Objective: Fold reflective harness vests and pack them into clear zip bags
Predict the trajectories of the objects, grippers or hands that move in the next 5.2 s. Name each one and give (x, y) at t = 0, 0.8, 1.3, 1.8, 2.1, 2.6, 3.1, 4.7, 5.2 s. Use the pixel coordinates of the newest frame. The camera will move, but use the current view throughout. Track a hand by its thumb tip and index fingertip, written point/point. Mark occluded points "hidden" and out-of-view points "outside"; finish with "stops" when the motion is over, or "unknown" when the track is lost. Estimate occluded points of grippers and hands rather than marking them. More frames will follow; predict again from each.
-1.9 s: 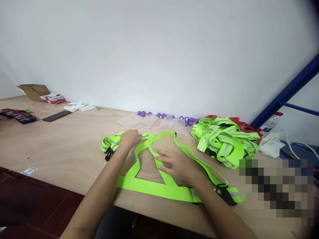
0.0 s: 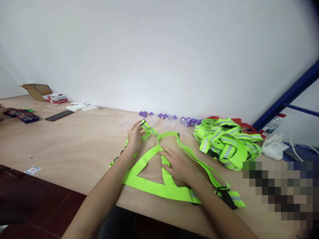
neon green reflective harness vest: (159, 157) (158, 157) (159, 156) (159, 155) (160, 155) (160, 155) (165, 155) (168, 153) (167, 152)
right hand: (163, 164)/(158, 153) (162, 164)/(158, 154) (162, 164)/(158, 155) (162, 164)/(157, 157) (162, 164)/(158, 157) (162, 164)/(158, 157) (167, 159)/(167, 151) (170, 157)/(170, 149) (157, 170)/(160, 168)

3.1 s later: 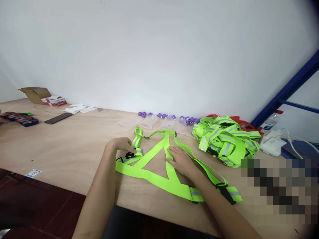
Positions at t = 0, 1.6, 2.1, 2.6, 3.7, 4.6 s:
left hand: (135, 153)/(130, 149) (117, 125)/(116, 128) (121, 126)/(119, 126) (111, 121)/(114, 123) (115, 128)/(109, 125) (119, 126)/(111, 121)
right hand: (167, 158)/(166, 150) (170, 156)/(169, 149) (157, 169)/(160, 167) (160, 175)/(167, 174) (160, 170)/(167, 172) (162, 167)/(165, 171)

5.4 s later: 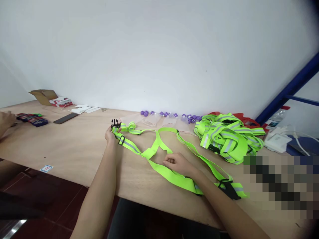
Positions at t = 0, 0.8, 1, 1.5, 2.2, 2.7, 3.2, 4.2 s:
neon green reflective harness vest: (163, 149) (169, 159) (170, 158) (168, 158) (168, 159) (169, 158) (168, 160) (170, 157)
left hand: (112, 126)/(114, 124) (145, 174)/(149, 162) (144, 169)/(147, 159) (138, 163)/(138, 162) (219, 211)/(217, 190) (234, 210)/(227, 186) (220, 199)/(222, 181) (203, 173)/(199, 162)
right hand: (163, 162)/(170, 168) (216, 196)/(210, 188) (220, 201)/(212, 191) (234, 201)/(223, 193) (244, 199)/(238, 185) (240, 198)/(233, 182) (237, 202)/(234, 190) (208, 188)/(203, 177)

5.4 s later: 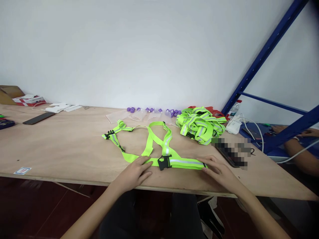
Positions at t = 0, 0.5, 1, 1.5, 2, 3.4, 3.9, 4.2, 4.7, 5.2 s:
neon green reflective harness vest: (156, 146) (160, 148) (160, 148) (161, 149) (158, 147) (159, 150) (158, 153) (156, 150) (157, 149) (159, 148)
left hand: (150, 172)/(155, 163) (153, 171)/(156, 166) (182, 155)/(182, 148) (176, 165)/(177, 163) (143, 172)/(144, 165) (127, 150)/(124, 147) (126, 155)/(126, 156) (126, 154)/(127, 157) (119, 147)/(124, 144) (115, 137)/(115, 131)
right hand: (201, 167)/(194, 159) (210, 171)/(206, 160) (209, 174)/(205, 163) (208, 174)/(204, 165) (192, 163)/(187, 155) (140, 169)/(135, 165) unknown

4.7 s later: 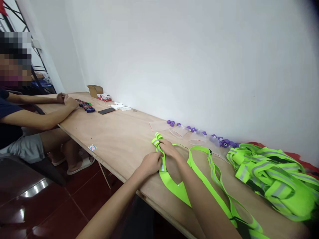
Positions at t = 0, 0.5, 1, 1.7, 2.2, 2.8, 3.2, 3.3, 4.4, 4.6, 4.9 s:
neon green reflective harness vest: (202, 183) (202, 181) (201, 180) (201, 180) (202, 182) (202, 182) (203, 182) (203, 181) (211, 191) (213, 191) (208, 187)
left hand: (160, 159)/(164, 159) (156, 147)/(156, 140) (155, 137)/(154, 139) (151, 143)/(152, 141) (148, 138)/(150, 136) (147, 137)/(148, 135) (147, 138)/(144, 139) (148, 138)/(144, 139) (166, 160)/(164, 160) (166, 165)/(164, 166) (170, 172)/(169, 174)
right hand: (160, 145)/(155, 144) (160, 147)/(159, 142) (158, 146)/(156, 145) (162, 146)/(162, 137) (158, 147)/(156, 143) (168, 149)/(166, 145) (170, 148)/(170, 148) (169, 146)/(171, 143) (161, 188)/(160, 179) (183, 167)/(177, 167) (171, 157)/(173, 154)

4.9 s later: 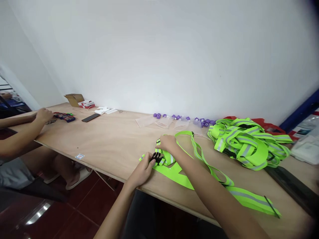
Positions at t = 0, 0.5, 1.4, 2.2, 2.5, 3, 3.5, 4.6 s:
left hand: (155, 159)/(155, 161) (154, 160)/(151, 163) (150, 156)/(149, 158) (155, 160)/(154, 162) (165, 175)/(161, 169) (167, 177)/(163, 170) (165, 179)/(164, 168) (137, 172)/(140, 162)
right hand: (157, 147)/(159, 144) (167, 126)/(165, 126) (164, 154)/(160, 150) (167, 136)/(166, 137) (164, 130)/(164, 133) unknown

